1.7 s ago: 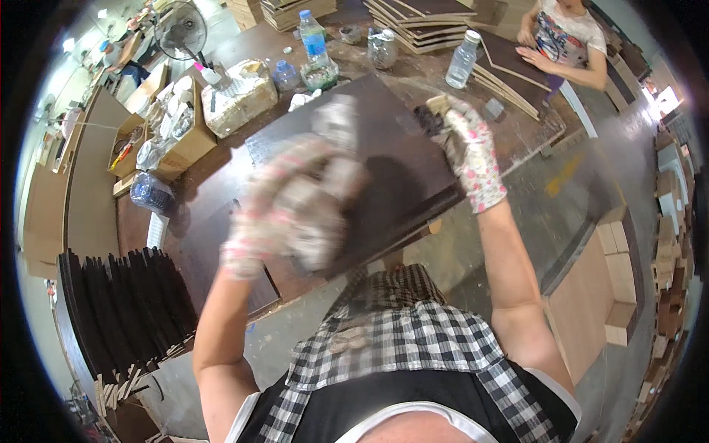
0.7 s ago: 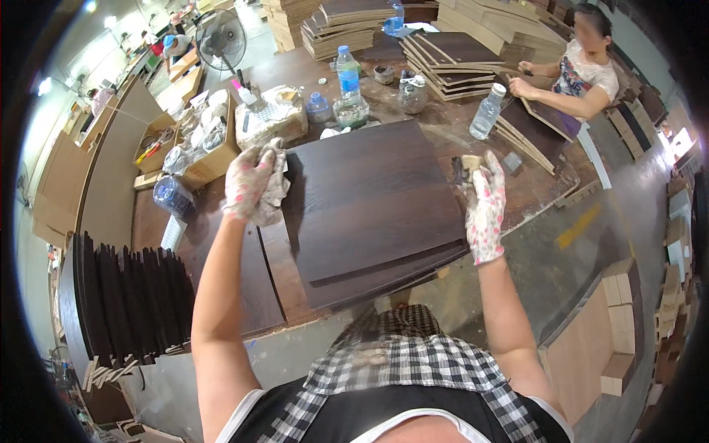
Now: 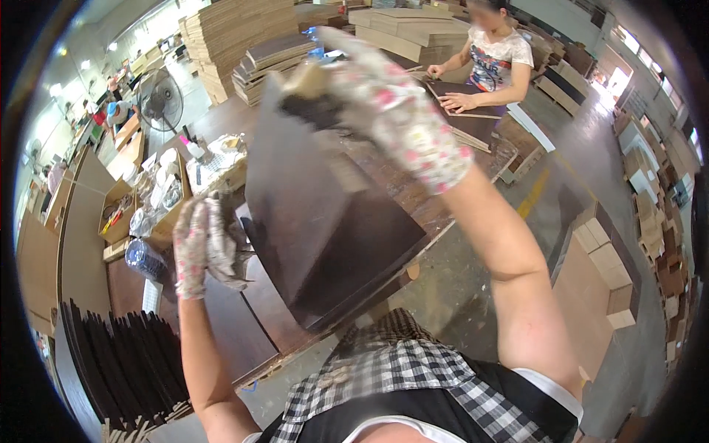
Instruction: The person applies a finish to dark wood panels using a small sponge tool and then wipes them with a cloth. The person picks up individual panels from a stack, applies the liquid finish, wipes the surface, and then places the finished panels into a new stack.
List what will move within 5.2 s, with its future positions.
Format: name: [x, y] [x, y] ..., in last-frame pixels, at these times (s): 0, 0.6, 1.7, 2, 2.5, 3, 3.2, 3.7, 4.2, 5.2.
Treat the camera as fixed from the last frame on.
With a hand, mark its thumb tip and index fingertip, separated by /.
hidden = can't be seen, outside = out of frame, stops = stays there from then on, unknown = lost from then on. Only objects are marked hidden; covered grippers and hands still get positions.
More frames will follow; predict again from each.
stained whitish cloth rag: [225, 244] hidden [240, 288] [351, 274] [296, 188] [315, 274] [316, 276] [311, 270] [292, 249] [302, 246]
small sponge applicator: [309, 93] [248, 162] [348, 185] [422, 233] [404, 238] [365, 158] [377, 156] [390, 184] [444, 257] [407, 279]
dark wood panel: [297, 199] [206, 212] [336, 243] stops
left hand: [202, 205]/[204, 194] [194, 231]/[205, 225] [196, 277]/[192, 252] [371, 272]/[386, 237] [298, 197]/[297, 169] [324, 291]/[314, 285] [326, 293]/[318, 288] [319, 289]/[312, 283] [287, 250]/[285, 242] [303, 243]/[297, 235]
right hand: [336, 83]/[320, 42] [272, 145]/[245, 140] [340, 193]/[326, 169] [446, 211]/[403, 213] [425, 223]/[392, 223] [371, 155]/[366, 146] [378, 154]/[374, 145] [397, 187]/[394, 174] [451, 264]/[453, 244] [415, 283]/[418, 261]

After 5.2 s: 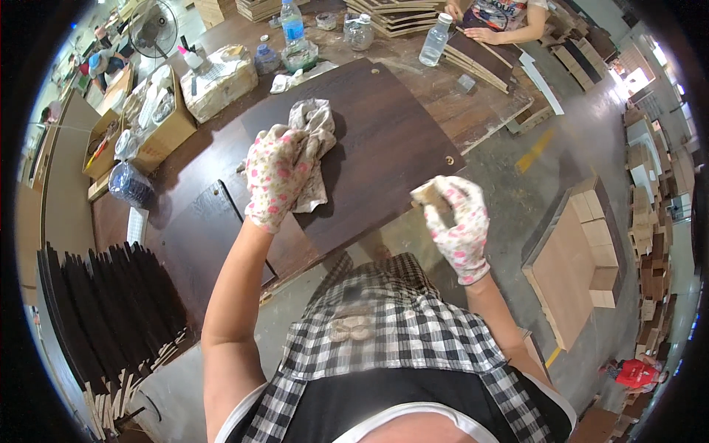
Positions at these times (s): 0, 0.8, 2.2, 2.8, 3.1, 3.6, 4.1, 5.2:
stained whitish cloth rag: [309, 150] [269, 187] [295, 299] [291, 320] [299, 264] [307, 257] [308, 239] [306, 223]
small sponge applicator: [428, 196] [469, 128] [325, 119] [243, 125] [276, 93] [383, 62] [472, 129] [444, 144]
dark wood panel: [352, 153] [352, 153] [212, 259] [204, 247] stops
left hand: [311, 146]/[305, 137] [303, 205]/[303, 188] [239, 293]/[257, 285] [270, 292]/[284, 299] [295, 243]/[282, 212] [299, 223]/[299, 192] [296, 205]/[303, 174] [285, 205]/[307, 167]
right hand: [435, 202]/[444, 176] [479, 129]/[478, 111] [336, 112]/[320, 96] [247, 126]/[236, 117] [279, 91]/[266, 84] [390, 61]/[385, 51] [477, 137]/[484, 118] [452, 150]/[460, 128]

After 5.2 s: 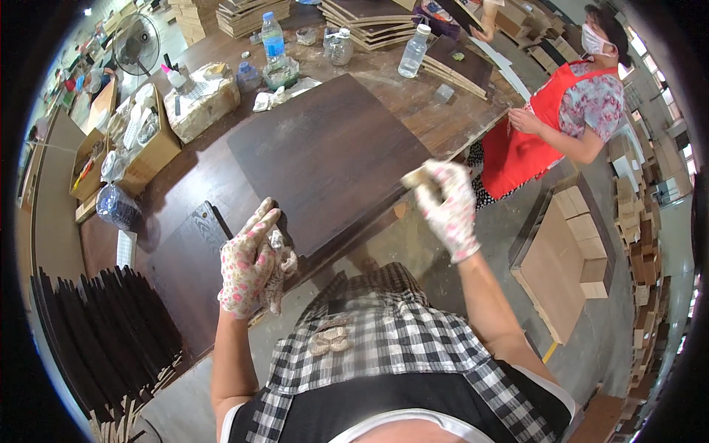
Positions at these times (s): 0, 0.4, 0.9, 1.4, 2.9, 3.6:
stained whitish cloth rag: [279, 264] [275, 268] [224, 230] [289, 141] [258, 135] [179, 173]
small sponge applicator: [415, 179] [395, 199] [368, 233] [417, 232] [361, 206] [373, 191]
dark wood panel: [327, 164] [327, 164] [327, 164] [327, 164] [327, 164] [294, 185]
left hand: [259, 246]/[277, 210] [261, 252]/[276, 217] [170, 191]/[170, 158] [288, 156]/[289, 130] [258, 137]/[262, 123] [160, 145]/[172, 156]
right hand: [423, 185]/[432, 163] [395, 207]/[406, 178] [375, 242]/[374, 212] [423, 238]/[427, 217] [370, 208]/[364, 187] [384, 197]/[380, 171]

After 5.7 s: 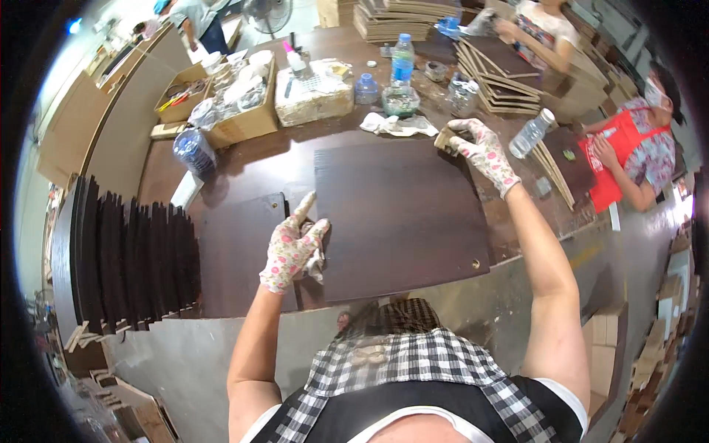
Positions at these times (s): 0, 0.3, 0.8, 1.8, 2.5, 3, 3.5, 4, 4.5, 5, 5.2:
stained whitish cloth rag: [314, 260] [315, 249] [320, 259] [320, 253] [326, 253] [324, 256] [393, 195] [346, 281] [286, 282] [265, 324] [272, 338]
small sponge applicator: [448, 141] [314, 150] [459, 129] [350, 300] [359, 292] [436, 277] [515, 261] [513, 252] [453, 232] [433, 242] [469, 220]
dark wood panel: [399, 219] [399, 219] [399, 219] [399, 219] [399, 219] [399, 219] [399, 219] [399, 219] [399, 219] [335, 254] [294, 245]
left hand: [323, 228]/[310, 199] [322, 228]/[313, 198] [328, 225]/[328, 204] [334, 214]/[337, 193] [340, 210]/[344, 191] [331, 214]/[337, 194] [359, 162]/[365, 145] [322, 283]/[330, 265] [282, 246]/[292, 228] [276, 278]/[270, 289] [250, 299]/[260, 301]
right hand: [452, 141]/[451, 125] [319, 150]/[314, 135] [465, 132]/[466, 118] [350, 318]/[355, 290] [371, 305]/[380, 283] [447, 285]/[463, 268] [515, 268]/[530, 256] [517, 258]/[527, 242] [459, 235]/[470, 211] [443, 247]/[447, 220] [480, 224]/[483, 201]

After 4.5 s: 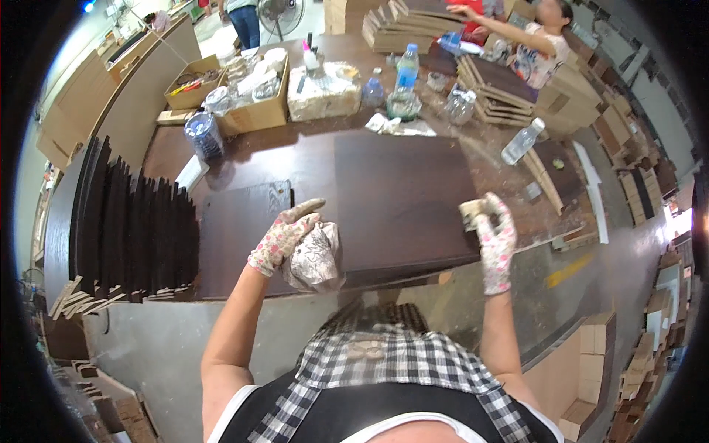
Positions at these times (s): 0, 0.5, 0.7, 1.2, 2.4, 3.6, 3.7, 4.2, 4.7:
stained whitish cloth rag: [316, 257] [293, 300] [290, 321] [271, 312] [351, 276] [312, 295] [313, 298] [411, 202] [425, 139]
small sponge applicator: [473, 214] [460, 219] [488, 203] [399, 201] [469, 137] [391, 264] [427, 258] [509, 227] [474, 248]
dark wood panel: [401, 202] [367, 231] [321, 224] [251, 238] [271, 224] stops
left hand: [319, 219]/[323, 206] [308, 251]/[301, 263] [269, 279]/[280, 281] [246, 287]/[254, 305] [348, 230]/[355, 212] [293, 246]/[302, 240] [292, 246]/[302, 241] [391, 175]/[396, 157] [423, 165]/[431, 146]
right hand: [479, 215]/[487, 195] [469, 222]/[472, 200] [498, 204]/[498, 187] [410, 208]/[406, 186] [476, 141]/[476, 129] [392, 274]/[402, 245] [428, 266]/[441, 241] [516, 234]/[515, 214] [482, 252]/[470, 235]

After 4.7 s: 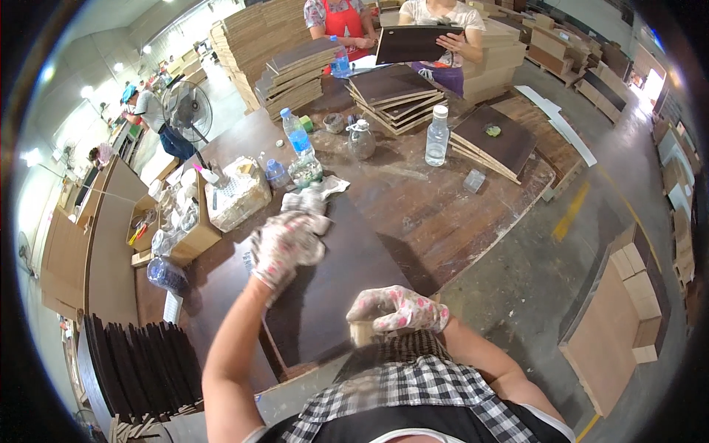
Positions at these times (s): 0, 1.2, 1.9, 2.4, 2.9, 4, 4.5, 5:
stained whitish cloth rag: [301, 221] [282, 324] [193, 311] [244, 343] hidden [235, 327] [267, 337] [271, 335]
small sponge applicator: [362, 330] [399, 240] [300, 177] [399, 234] [310, 219] [378, 213] [442, 296] [455, 321]
dark wood panel: [323, 277] [330, 277] [227, 294] [311, 301] [338, 285] stops
left hand: [310, 248]/[311, 225] [274, 311]/[277, 299] [162, 282]/[188, 265] [239, 304]/[232, 292] [267, 298]/[252, 287] [266, 295]/[256, 281] [265, 293]/[259, 274] [270, 287]/[260, 270]
right hand: [376, 329]/[353, 319] [412, 234]/[401, 210] [369, 214]/[348, 154] [409, 230]/[402, 208] [312, 217]/[305, 205] [380, 213]/[379, 195] [445, 298]/[437, 277] [456, 332]/[463, 306]

